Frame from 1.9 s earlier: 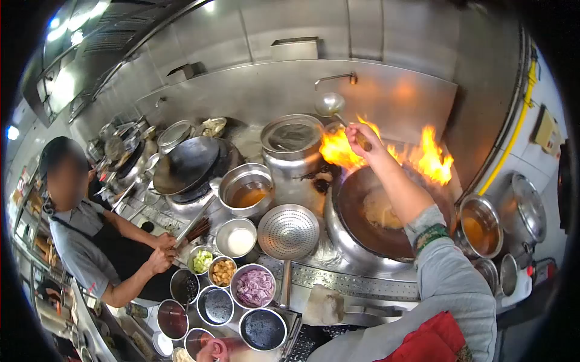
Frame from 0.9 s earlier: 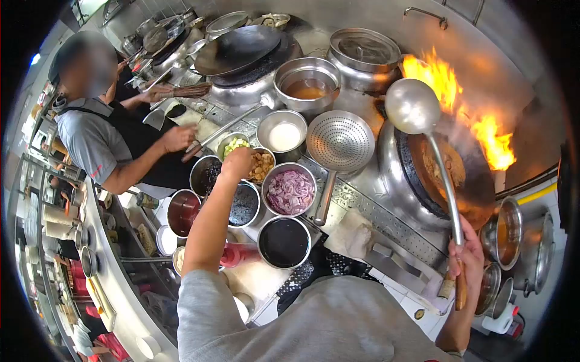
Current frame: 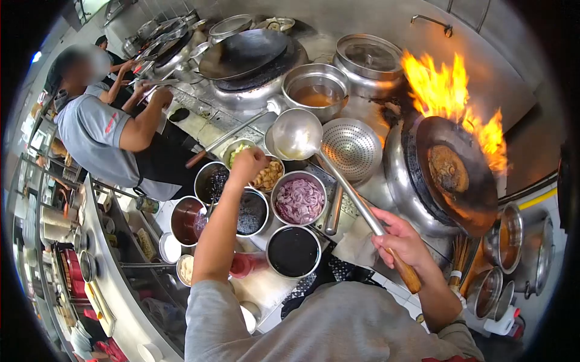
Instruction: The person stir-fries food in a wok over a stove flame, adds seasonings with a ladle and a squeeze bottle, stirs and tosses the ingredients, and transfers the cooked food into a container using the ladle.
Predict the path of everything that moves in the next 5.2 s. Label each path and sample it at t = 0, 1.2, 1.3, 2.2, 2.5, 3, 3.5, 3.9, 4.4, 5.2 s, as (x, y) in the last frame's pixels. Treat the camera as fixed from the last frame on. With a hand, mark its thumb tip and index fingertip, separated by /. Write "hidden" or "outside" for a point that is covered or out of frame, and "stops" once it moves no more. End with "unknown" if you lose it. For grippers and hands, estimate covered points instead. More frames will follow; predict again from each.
long steel ladle with wooden handle: (335, 172) (315, 172) (316, 173) (482, 198) (493, 201) (513, 183) (438, 73) (427, 68) (463, 79) (409, 167)
black wok with loop handles: (455, 174) (455, 174) (455, 174) (455, 174) (455, 174) (464, 183) (460, 180) stops
pinch of chopped ginger and scallion: hidden (277, 144) (278, 144) (475, 161) (477, 184) (472, 182) (453, 179) stops
left hand: (265, 159)/(264, 156) (267, 133)/(264, 126) (264, 133)/(260, 127) (263, 139)/(261, 135) (443, 163)/(442, 153) (473, 249)/(470, 244) (464, 252)/(473, 236) (347, 306)/(339, 294) (333, 300)/(329, 289) (370, 247)/(361, 218)
right hand: (377, 241)/(369, 212) (352, 220)/(343, 198) (354, 219)/(344, 198) (476, 255)/(483, 228) (485, 244)/(491, 222) (500, 242)/(503, 226) (440, 109)/(438, 104) (428, 95)/(430, 99) (472, 93)/(473, 96) (432, 256)/(435, 223)

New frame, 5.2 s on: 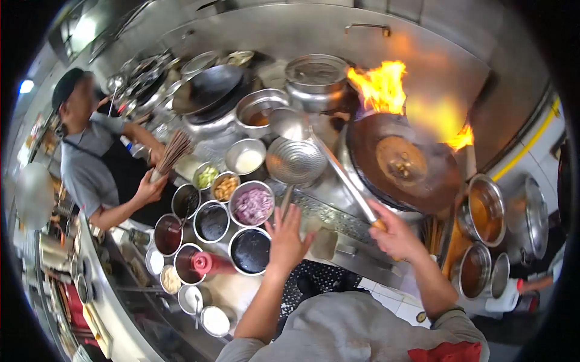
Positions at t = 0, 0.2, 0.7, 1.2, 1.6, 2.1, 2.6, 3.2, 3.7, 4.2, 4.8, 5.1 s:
long steel ladle with wooden handle: (328, 156) (275, 170) (269, 181) (276, 177) (278, 180) (281, 183) (277, 185) (282, 185) (283, 187) (298, 181) (429, 180) (432, 179)
perforated steel strainer with handle: (295, 161) (295, 161) (295, 161) (295, 161) (295, 161) (295, 161) (295, 161) (295, 161) (295, 161) (307, 156) (310, 164) (277, 160)
left hand: (312, 235)/(297, 209) (312, 261)/(297, 235) (284, 285)/(270, 264) (325, 247)/(311, 229) (333, 240)/(326, 231) (334, 240)/(325, 229) (329, 238)/(321, 230) (330, 240)/(320, 228) (329, 240)/(320, 230) (278, 212)/(280, 213) (326, 214)/(326, 215) (299, 240)/(298, 229)
right hand: (373, 234)/(370, 202) (315, 217)/(310, 194) (304, 221)/(299, 200) (305, 220)/(300, 195) (305, 227)/(297, 204) (305, 226)/(299, 201) (312, 231)/(307, 204) (314, 234)/(310, 208) (310, 233)/(307, 209) (344, 221)/(329, 206) (449, 232)/(446, 210) (448, 231)/(448, 209)

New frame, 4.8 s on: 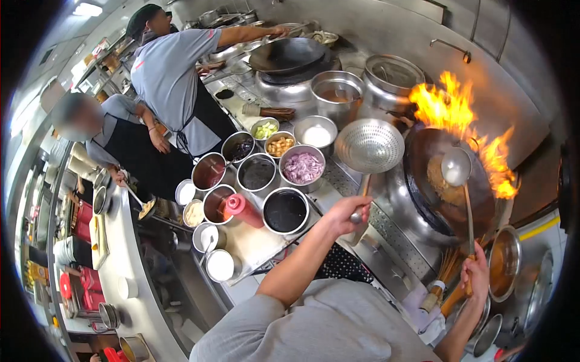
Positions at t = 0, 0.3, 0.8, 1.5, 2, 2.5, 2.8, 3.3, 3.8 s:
long steel ladle with wooden handle: (468, 204) (470, 204) (478, 205) (477, 208) (486, 223) (500, 205) (450, 161) (343, 156) (342, 154)
perforated steel strainer with handle: (369, 148) (347, 130) (340, 131) (389, 132) (448, 119) (369, 141) (366, 149) stops
golden fried meat pieces: hidden hidden hidden (366, 135) (461, 179) (449, 177) stops
left hand: (369, 197)/(369, 198) (340, 207)/(341, 199) (320, 205)/(325, 200) (365, 209)/(364, 199) (417, 176)/(415, 162) (349, 187)/(350, 187) (344, 182)/(348, 187) (327, 222)/(318, 207) (324, 233)/(319, 223)
right hand: (468, 260)/(473, 239) (468, 260)/(474, 239) (466, 261)/(475, 243) (465, 274)/(473, 254) (485, 270)/(483, 255) (479, 265)/(492, 246) (458, 242)/(460, 217) (360, 206)/(362, 184) (358, 203)/(359, 183)

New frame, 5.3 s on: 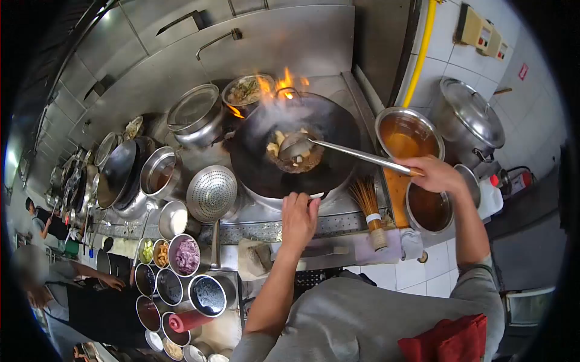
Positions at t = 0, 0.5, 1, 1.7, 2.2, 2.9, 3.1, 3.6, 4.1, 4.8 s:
long steel ladle with wooden handle: (343, 149) (347, 163) (346, 165) (351, 178) (351, 153) (441, 195) (453, 237) (404, 188) (326, 158) (329, 165)
black wok with loop handles: (295, 148) (293, 157) (293, 160) (291, 160) (292, 154) (295, 146) (295, 146) (295, 146) (292, 148) (295, 155)
folded beige cloth: (254, 258) (254, 258) (254, 258) (254, 258) (254, 258) (254, 258) (256, 255) (246, 256) (292, 200) (299, 228)
golden fried meat pieces: (288, 149) (285, 151) (290, 141) (289, 153) (281, 124) (293, 149) (293, 149) (293, 149) (287, 147) (290, 122)
left hand: (317, 204)/(311, 205) (305, 205)/(299, 206) (301, 214)/(296, 212) (301, 211)/(296, 209) (305, 222)/(300, 220) (249, 246)/(234, 238) (258, 258)/(252, 255) (246, 253)/(247, 246) (276, 183)/(290, 185) (293, 209)/(300, 206)
right hand: (417, 180)/(399, 161) (436, 197)/(416, 176) (431, 204)/(412, 183) (437, 205)/(418, 183) (416, 221)/(409, 195) (427, 277)/(442, 247) (446, 297)/(459, 271) (416, 266)/(424, 233) (359, 205)/(356, 177) (376, 211)/(360, 184)

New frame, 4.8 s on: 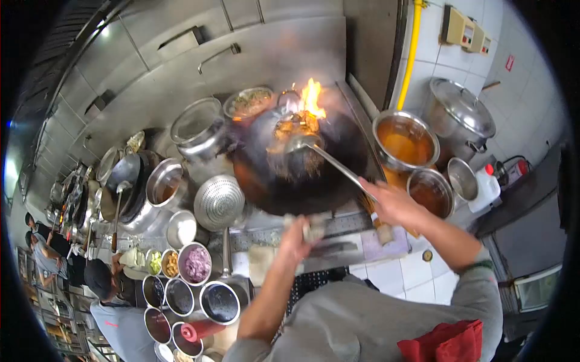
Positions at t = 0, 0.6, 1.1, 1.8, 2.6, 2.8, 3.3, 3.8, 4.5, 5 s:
long steel ladle with wooden handle: (335, 164) (348, 195) (338, 173) (327, 168) (278, 206) (251, 272) outside hidden outside hidden
black wok with loop handles: (300, 161) (299, 156) (297, 171) (300, 164) (250, 232) (221, 295) outside outside outside outside
folded beige cloth: (308, 229) (303, 211) (302, 237) (305, 229) (285, 314) (290, 357) outside outside outside outside
golden fried meat pieces: (294, 129) (291, 152) (279, 143) (285, 165) (246, 215) (216, 288) outside outside outside outside
left hand: (303, 210)/(309, 207) (300, 197)/(303, 194) (296, 224)/(300, 219) (307, 219)/(310, 216) (282, 316)/(277, 302) outside/(279, 357) outside outside outside outside
right hand: (382, 203)/(365, 179) (400, 236)/(383, 208) (366, 229)/(364, 201) (341, 192)/(343, 179) (349, 217)/(323, 210) (331, 258)/(298, 253) outside outside outside outside

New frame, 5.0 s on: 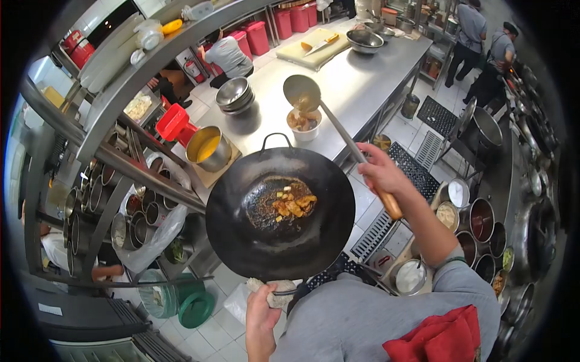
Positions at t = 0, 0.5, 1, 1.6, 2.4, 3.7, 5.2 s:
long steel ladle with wooden handle: (338, 127) (335, 221) (276, 243) (325, 148) (334, 133) (294, 238) (277, 253)
black wok with loop handles: (280, 213) (267, 218) (267, 216) (271, 216) (280, 210) (265, 219) (263, 216)
folded beige cloth: (275, 292) (269, 287) (255, 279) (258, 284) (269, 289) (256, 281) (253, 276)
golden fried meat pieces: (293, 205) (285, 208) (237, 201) (295, 113) (302, 119) stops
left hand: (271, 285)/(276, 279) (272, 281)/(271, 268) (266, 278)/(259, 262) (257, 278)/(261, 270) (265, 281)/(269, 274) (263, 276)/(258, 259) (260, 272)/(252, 254)
right hand: (360, 169)/(356, 149) (360, 268)/(361, 243) (311, 281)/(303, 261) (345, 194)/(341, 172) (350, 172)/(348, 151) (342, 274)/(328, 258) (319, 296)/(308, 275)

